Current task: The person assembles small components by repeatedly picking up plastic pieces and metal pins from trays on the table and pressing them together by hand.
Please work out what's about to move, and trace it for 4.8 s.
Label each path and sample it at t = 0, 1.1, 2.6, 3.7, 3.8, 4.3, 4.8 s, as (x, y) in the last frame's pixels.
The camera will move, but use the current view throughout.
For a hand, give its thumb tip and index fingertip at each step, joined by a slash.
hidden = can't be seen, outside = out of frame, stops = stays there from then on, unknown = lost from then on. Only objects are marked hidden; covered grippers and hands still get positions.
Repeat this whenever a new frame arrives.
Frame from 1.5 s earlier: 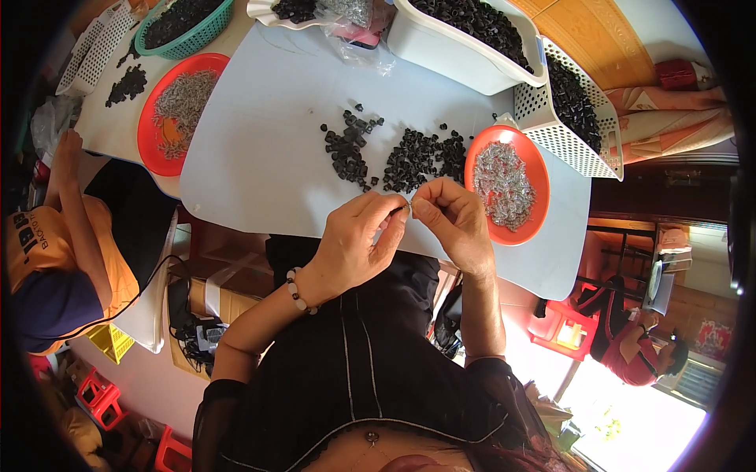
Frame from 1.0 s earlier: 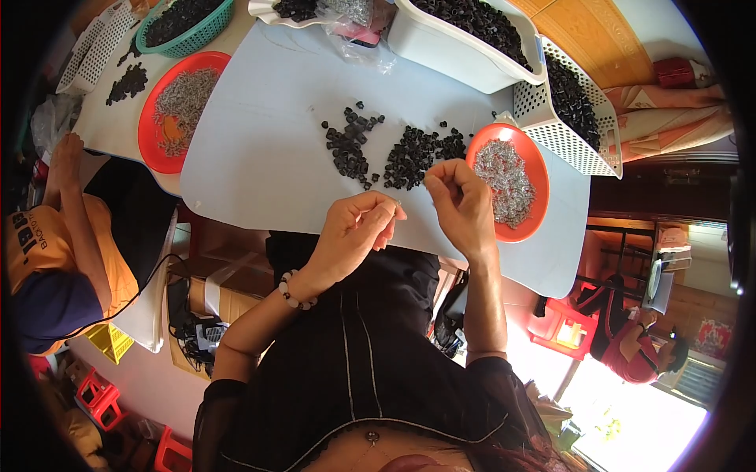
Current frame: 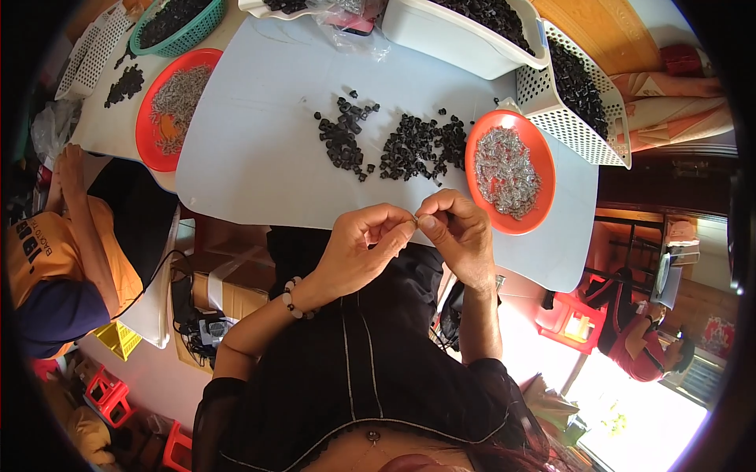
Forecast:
black plastic clip half: (415, 221) (405, 231) (395, 224) (388, 224) (386, 223) (384, 226) (407, 246)
black plastic clip half: hidden hidden (438, 217) (415, 212) (415, 212) (417, 212) (431, 244)
left hand: (412, 230)/(415, 230) (403, 236)/(415, 227) (396, 232)/(406, 216) (389, 231)/(398, 219) (387, 231)/(397, 219) (385, 233)/(385, 218) (402, 250)/(405, 236)
right hand: (421, 217)/(421, 213) (416, 229)/(420, 220) (452, 215)/(435, 187) (423, 216)/(404, 180) (430, 212)/(415, 184) (426, 218)/(424, 204) (435, 252)/(436, 237)

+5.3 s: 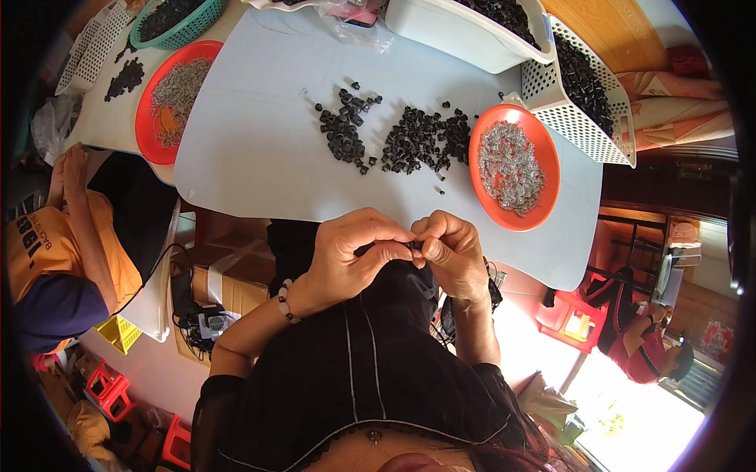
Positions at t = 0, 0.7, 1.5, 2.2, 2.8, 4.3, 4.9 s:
black plastic clip half: (410, 245) (408, 256) (412, 261) (407, 249) (411, 238) hidden hidden
black plastic clip half: (419, 245) (414, 255) (421, 261) (414, 249) (417, 234) hidden hidden
left hand: (405, 250)/(405, 235) (404, 258)/(406, 247) (415, 267)/(414, 253) (409, 258)/(406, 238) (411, 248)/(405, 229) (385, 232)/(383, 228) (356, 197)/(367, 192)
right hand: (424, 243)/(424, 246) (412, 257)/(419, 259) (433, 259)/(401, 249) (436, 237)/(397, 240) (431, 222)/(415, 234) (387, 163)/(374, 145) (384, 157)/(385, 151)

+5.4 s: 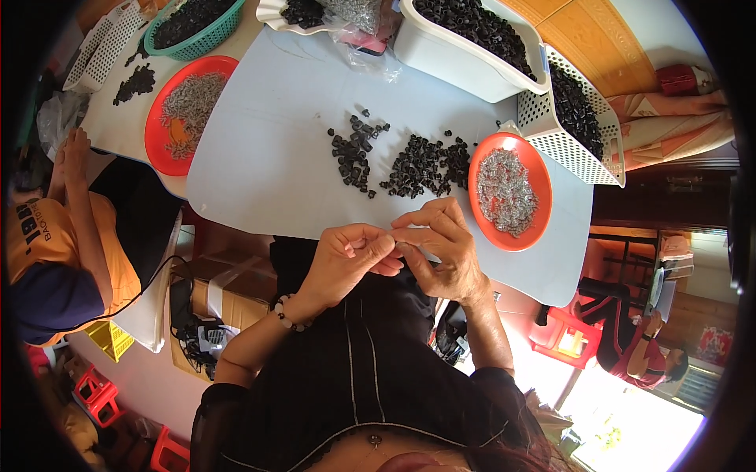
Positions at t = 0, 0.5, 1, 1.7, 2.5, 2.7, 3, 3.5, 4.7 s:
black plastic clip half: (395, 244) (394, 243) (392, 235) (394, 233) (411, 235) (426, 243) (422, 239) (413, 233) (406, 224)
left hand: (388, 237)/(395, 240) (392, 248)/(394, 240) (390, 243)/(390, 234) (389, 241)/(390, 234) (408, 242)/(409, 236) (422, 246)/(424, 244) (426, 235)/(425, 235) (410, 237)/(410, 227) (396, 223)/(405, 230)
right hand: (404, 249)/(397, 235) (432, 180)/(435, 170) (441, 180)/(442, 174) (433, 179)/(434, 176) (452, 172)/(451, 166) (449, 179)/(446, 171) (432, 180)/(433, 174) (436, 218)/(435, 217) (420, 238)/(425, 234)

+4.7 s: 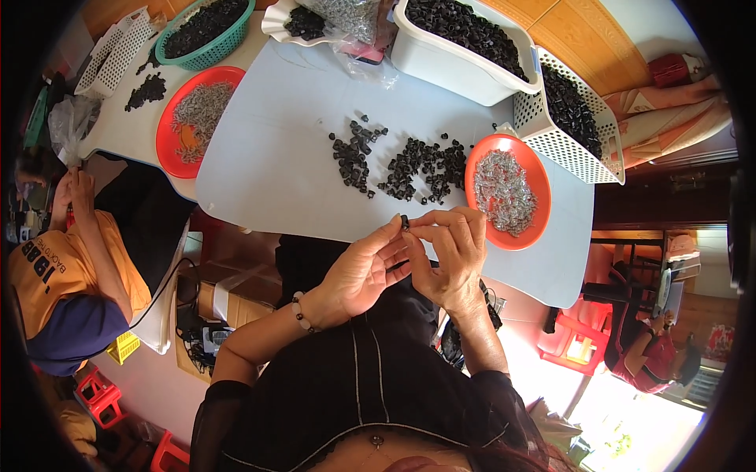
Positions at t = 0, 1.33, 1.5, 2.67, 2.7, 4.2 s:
black plastic clip half: (404, 222) hidden hidden (370, 235) (372, 235) (397, 249)
black plastic clip half: hidden hidden hidden (409, 145) (409, 145) (405, 251)
left hand: (394, 220)/(403, 228) (383, 249)/(399, 256) (382, 254)/(396, 255) (370, 242)/(374, 231) (371, 242)/(375, 230) (395, 255)/(391, 244)
right hand: (417, 236)/(421, 230) (415, 258)/(391, 242) (409, 262)/(381, 245) (413, 145)/(410, 138) (419, 151)/(416, 143) (407, 250)/(407, 245)

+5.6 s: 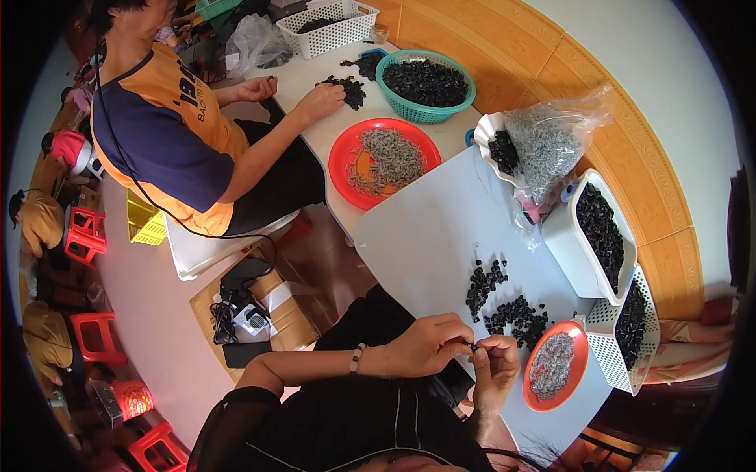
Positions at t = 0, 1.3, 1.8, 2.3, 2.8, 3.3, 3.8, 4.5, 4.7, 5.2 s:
black plastic clip half: (471, 346) (469, 352) (469, 357) (469, 362) (466, 372) (462, 378) (470, 378) (467, 373) (471, 371) hidden
black plastic clip half: (476, 348) (472, 356) (483, 361) (477, 368) (470, 374) (465, 379) (474, 381) (471, 376) (474, 373) hidden
left hand: (464, 350)/(468, 343) (464, 356)/(466, 350) (470, 363)/(471, 358) (465, 363)/(468, 355) (462, 370)/(469, 364) (458, 378)/(468, 373) (467, 379)/(474, 369) (465, 377)/(473, 367) (470, 374)/(476, 363) (473, 364)/(474, 361)
right hand: (477, 348)/(482, 347) (468, 358)/(478, 358) (482, 362)/(490, 358) (482, 371)/(481, 366) (471, 377)/(472, 375) (461, 380)/(463, 379) (487, 387)/(461, 363) (478, 379)/(459, 365) (478, 374)/(470, 369) (641, 335)/(650, 333)

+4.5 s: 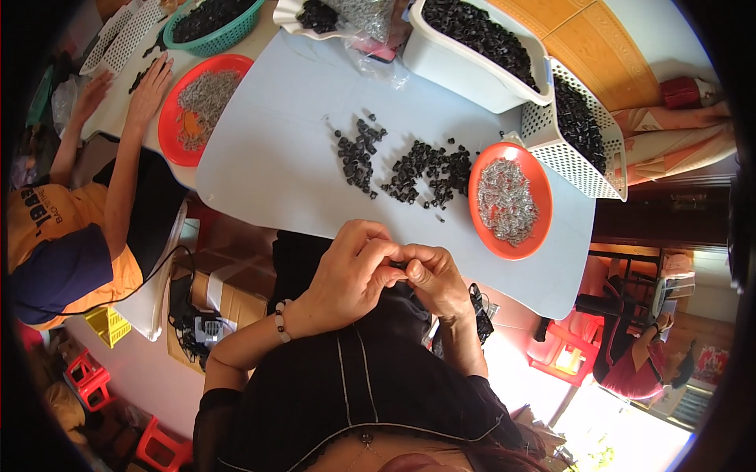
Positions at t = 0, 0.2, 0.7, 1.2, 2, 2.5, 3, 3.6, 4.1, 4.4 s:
black plastic clip half: hidden hidden hidden hidden hidden (382, 148) (394, 240) (404, 246) (404, 237) (406, 238)
left hand: (396, 269)/(395, 254) (401, 263)/(397, 248) (400, 249)/(399, 245) (391, 244)/(390, 240) (391, 244)/(391, 240) (388, 238)/(391, 231) (389, 238)/(399, 236) (400, 245)/(409, 243) (401, 239)/(409, 234) (402, 239)/(409, 236)
right hand: (412, 264)/(386, 257) (411, 257)/(402, 255) (598, 130)/(609, 125) (395, 126)/(381, 115) (386, 152)/(385, 142) (390, 153)/(385, 134) (408, 250)/(404, 217) (496, 194)/(499, 189) (514, 185)/(513, 183) (516, 185)/(512, 186)

